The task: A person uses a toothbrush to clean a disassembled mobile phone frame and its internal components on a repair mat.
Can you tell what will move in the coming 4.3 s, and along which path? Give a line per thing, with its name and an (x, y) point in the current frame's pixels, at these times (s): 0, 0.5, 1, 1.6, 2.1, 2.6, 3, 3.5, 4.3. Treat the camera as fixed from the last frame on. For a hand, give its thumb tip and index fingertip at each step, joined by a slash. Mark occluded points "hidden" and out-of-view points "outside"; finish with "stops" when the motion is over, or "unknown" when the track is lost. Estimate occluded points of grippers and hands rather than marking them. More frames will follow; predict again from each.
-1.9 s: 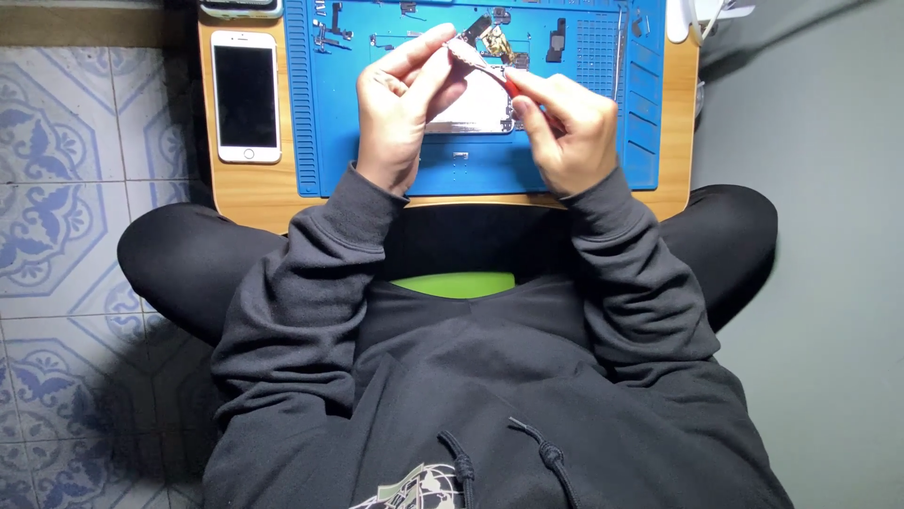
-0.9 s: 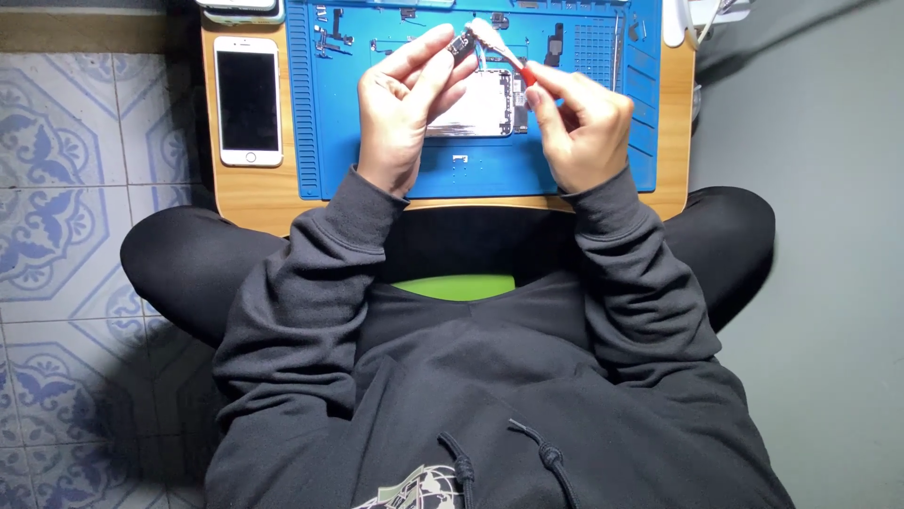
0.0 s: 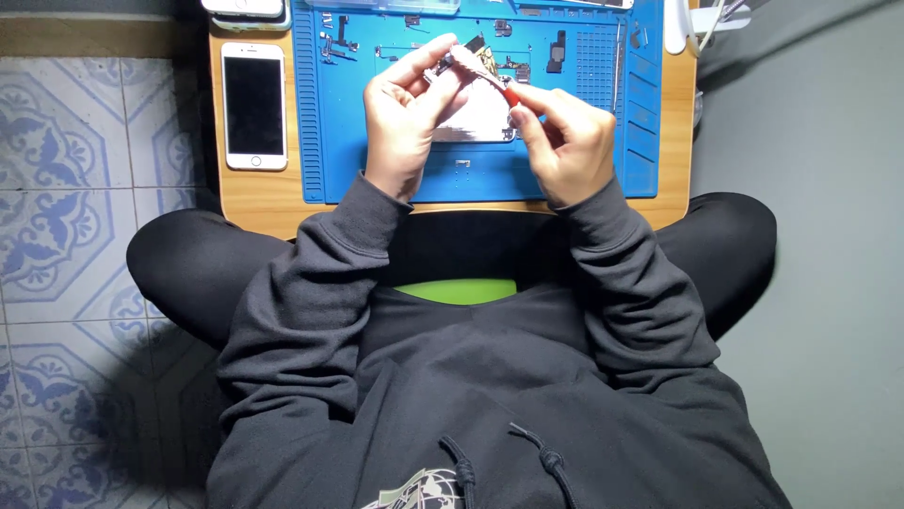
red and white toothbrush: (508, 95) (508, 95) (527, 82) (516, 95) (512, 100) stops
black phone flex cable assembly: (473, 49) (476, 49) (470, 54) (460, 61) (444, 55) (444, 55) (445, 56) (443, 55) (453, 64)
left hand: (462, 75)/(454, 39) (464, 76)/(456, 38) (455, 72)/(451, 32) (453, 72)/(446, 37) (442, 65)/(424, 29) (442, 63)/(419, 17) (440, 62)/(421, 19) (437, 61)/(419, 19) (448, 69)/(433, 29)

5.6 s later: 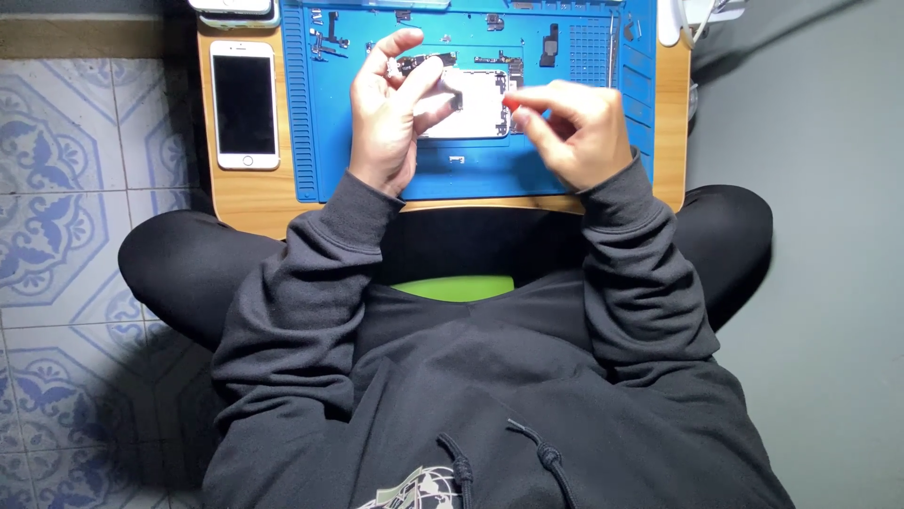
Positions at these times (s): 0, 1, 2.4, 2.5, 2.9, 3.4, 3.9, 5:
left hand: (437, 62)/(421, 36) (438, 58)/(424, 35) (437, 58)/(437, 40) stops

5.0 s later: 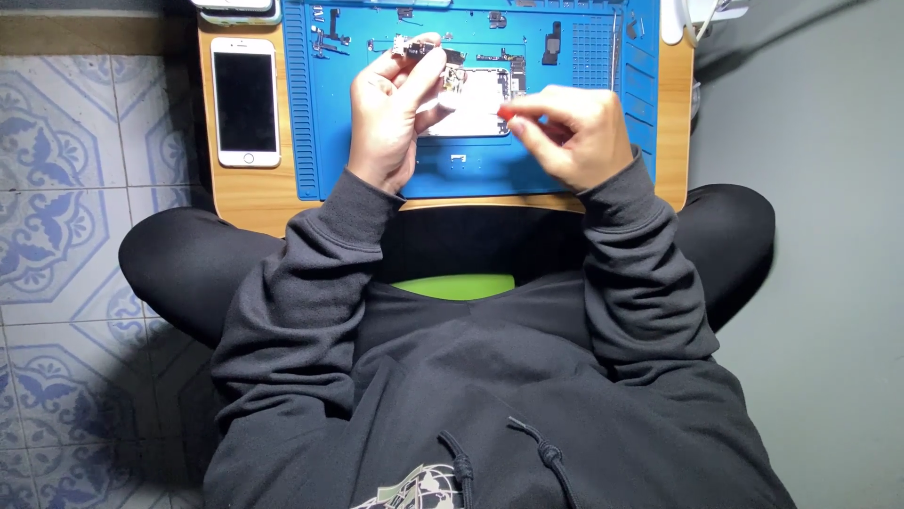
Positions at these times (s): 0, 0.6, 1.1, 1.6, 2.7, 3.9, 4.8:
red and white toothbrush: (504, 113) (510, 103) (507, 107) (511, 100) (529, 77) (515, 88) (517, 91)
left hand: (439, 56)/(439, 38) (439, 59)/(440, 39) (441, 60)/(443, 42) (443, 59)/(445, 43) (460, 70)/(462, 50) (448, 70)/(448, 62) (444, 69)/(447, 57)
right hand: (510, 118)/(503, 108) (517, 111)/(508, 99) (516, 109)/(509, 96) (521, 104)/(513, 90) (537, 86)/(528, 70) (520, 101)/(514, 81) (523, 102)/(516, 84)

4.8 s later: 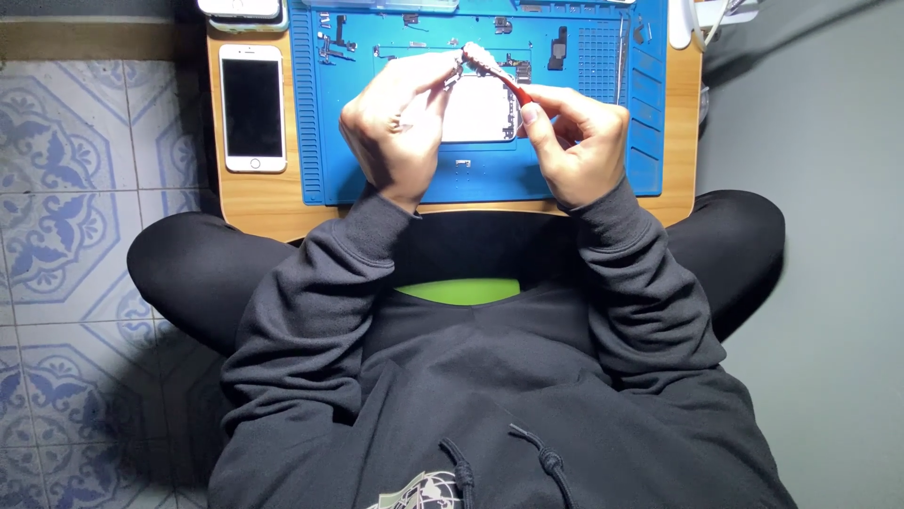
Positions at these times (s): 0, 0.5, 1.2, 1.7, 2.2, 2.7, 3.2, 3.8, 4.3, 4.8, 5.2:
red and white toothbrush: (521, 95) (519, 97) (521, 96) (533, 90) (529, 93) (528, 92) (525, 98) (519, 96) (516, 94) (517, 94) (542, 75)
black phone flex cable assembly: (453, 75) (455, 75) (456, 76) (455, 73) (460, 73) (461, 73) (460, 74) (465, 72) (467, 71) (471, 67) (467, 74)
right hand: (527, 105)/(521, 87) (526, 106)/(517, 90) (527, 108)/(518, 93) (541, 100)/(529, 85) (539, 103)/(526, 91) (535, 103)/(526, 89) (534, 105)/(522, 93) (525, 108)/(516, 90) (522, 108)/(513, 91) (522, 107)/(515, 90) (544, 90)/(540, 70)

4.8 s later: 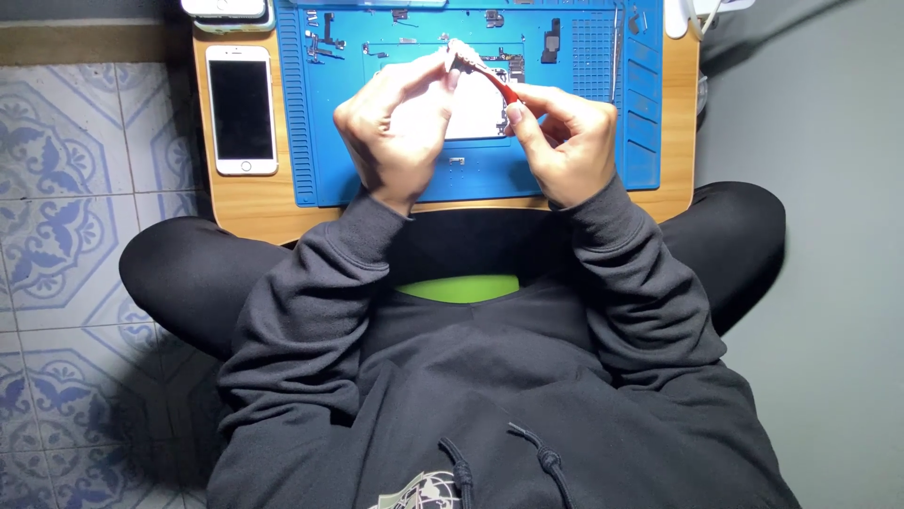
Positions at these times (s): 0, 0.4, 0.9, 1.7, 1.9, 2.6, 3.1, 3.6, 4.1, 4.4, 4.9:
red and white toothbrush: (507, 92) (532, 71) (508, 94) (508, 99) (510, 96) (524, 79) (513, 93) (513, 100) (526, 86) (524, 86) (519, 90)
black phone flex cable assembly: (459, 65) (455, 73) (464, 78) (465, 95) (472, 85) (475, 90) (469, 81) (464, 82) (458, 75) (455, 73) (460, 93)
right hand: (512, 105)/(505, 88) (534, 87)/(531, 66) (514, 109)/(505, 88) (512, 112)/(501, 94) (515, 109)/(506, 91) (526, 97)/(519, 76) (518, 106)/(511, 86) (521, 108)/(516, 89) (526, 98)/(522, 84) stops

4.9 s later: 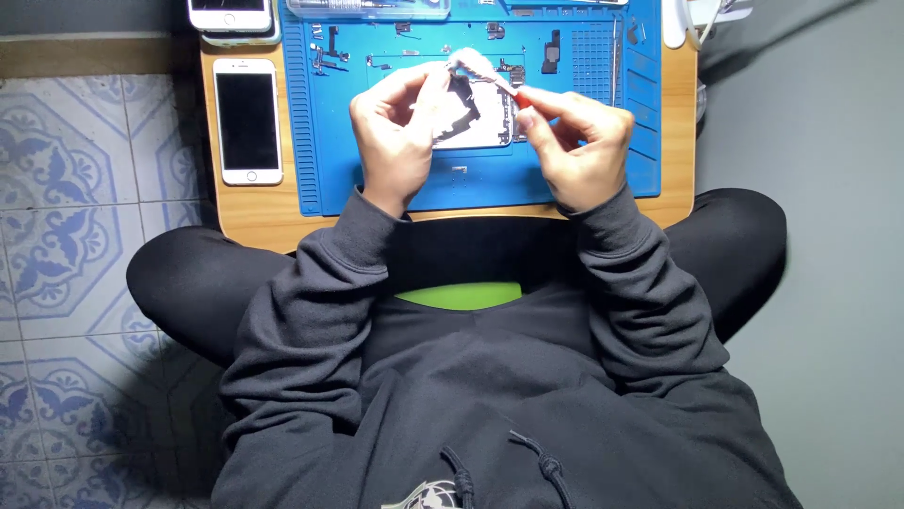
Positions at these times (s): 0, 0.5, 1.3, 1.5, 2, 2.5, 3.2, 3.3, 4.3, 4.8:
red and white toothbrush: (520, 99) (517, 99) (521, 99) (533, 87) (530, 88) (527, 89) (510, 113) (513, 106) (518, 99) (517, 98)
left hand: (444, 77)/(451, 71) (447, 78)/(457, 74) (446, 77)/(456, 79) (446, 79)/(456, 83) (449, 82)/(457, 84) (448, 78)/(455, 81) (426, 62)/(436, 65) (426, 63)/(436, 63) (439, 77)/(430, 45) (443, 79)/(438, 49)

